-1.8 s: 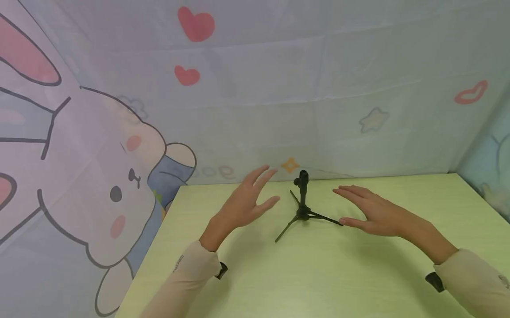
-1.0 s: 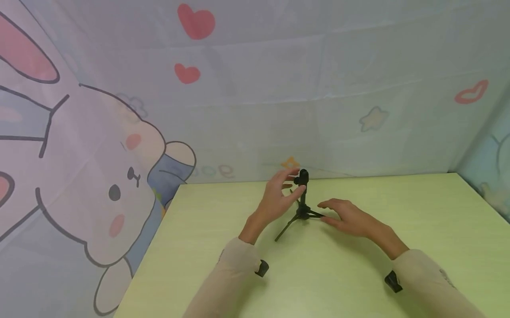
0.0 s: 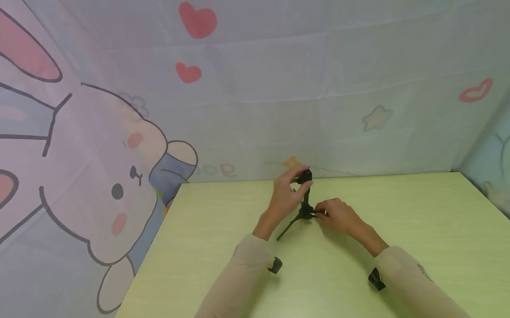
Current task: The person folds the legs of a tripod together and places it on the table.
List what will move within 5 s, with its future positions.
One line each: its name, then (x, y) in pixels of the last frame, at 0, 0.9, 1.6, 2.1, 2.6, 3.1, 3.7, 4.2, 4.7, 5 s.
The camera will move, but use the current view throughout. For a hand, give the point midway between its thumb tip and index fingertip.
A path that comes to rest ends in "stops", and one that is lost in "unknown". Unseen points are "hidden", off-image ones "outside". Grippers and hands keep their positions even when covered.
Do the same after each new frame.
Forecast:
left hand: (307, 174) (307, 174) (308, 174) (309, 174) (309, 176) (307, 178) (308, 176) (294, 195) (297, 210) (299, 213)
right hand: (311, 212) (311, 208) (310, 203) stops

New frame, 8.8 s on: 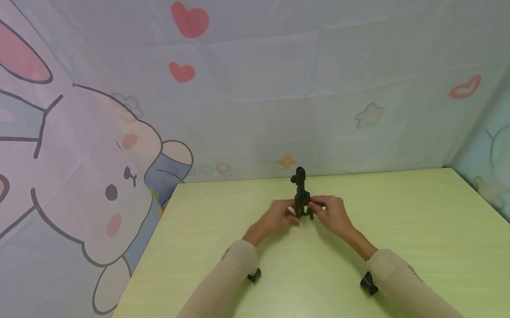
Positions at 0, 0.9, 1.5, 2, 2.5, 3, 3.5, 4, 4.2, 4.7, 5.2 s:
right hand: (302, 199) (303, 200) (303, 200) (302, 200) (301, 208) (307, 217) stops

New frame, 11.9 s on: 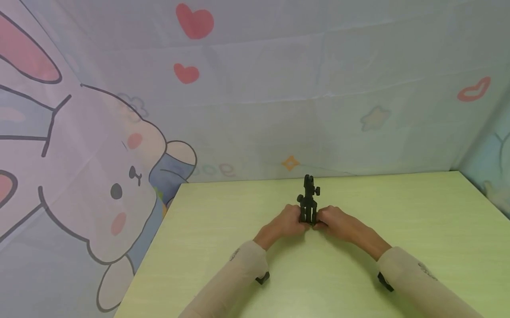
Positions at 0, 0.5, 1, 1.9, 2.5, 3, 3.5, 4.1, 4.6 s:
small black tripod: (308, 202) (309, 202) (309, 202) (309, 201) (309, 200) (307, 200) (302, 189) (299, 183) (300, 184)
left hand: (299, 222) (300, 223) (302, 222) (299, 205) (312, 178) (307, 183) (296, 175) (282, 169) (278, 174)
right hand: (310, 224) (306, 224) (307, 223) (306, 221) (307, 217) (307, 217) (307, 203) (314, 191) (319, 186)

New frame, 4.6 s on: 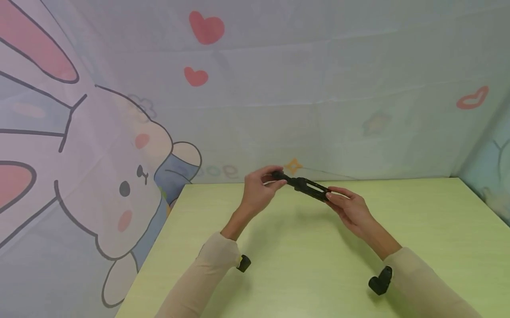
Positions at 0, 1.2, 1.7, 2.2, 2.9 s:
small black tripod: (303, 185) (304, 200) (306, 207) (308, 210) (309, 215)
left hand: (282, 175) (279, 200) (281, 206) (282, 209) (283, 212)
right hand: (322, 189) (326, 192) (327, 201) (326, 203) (326, 208)

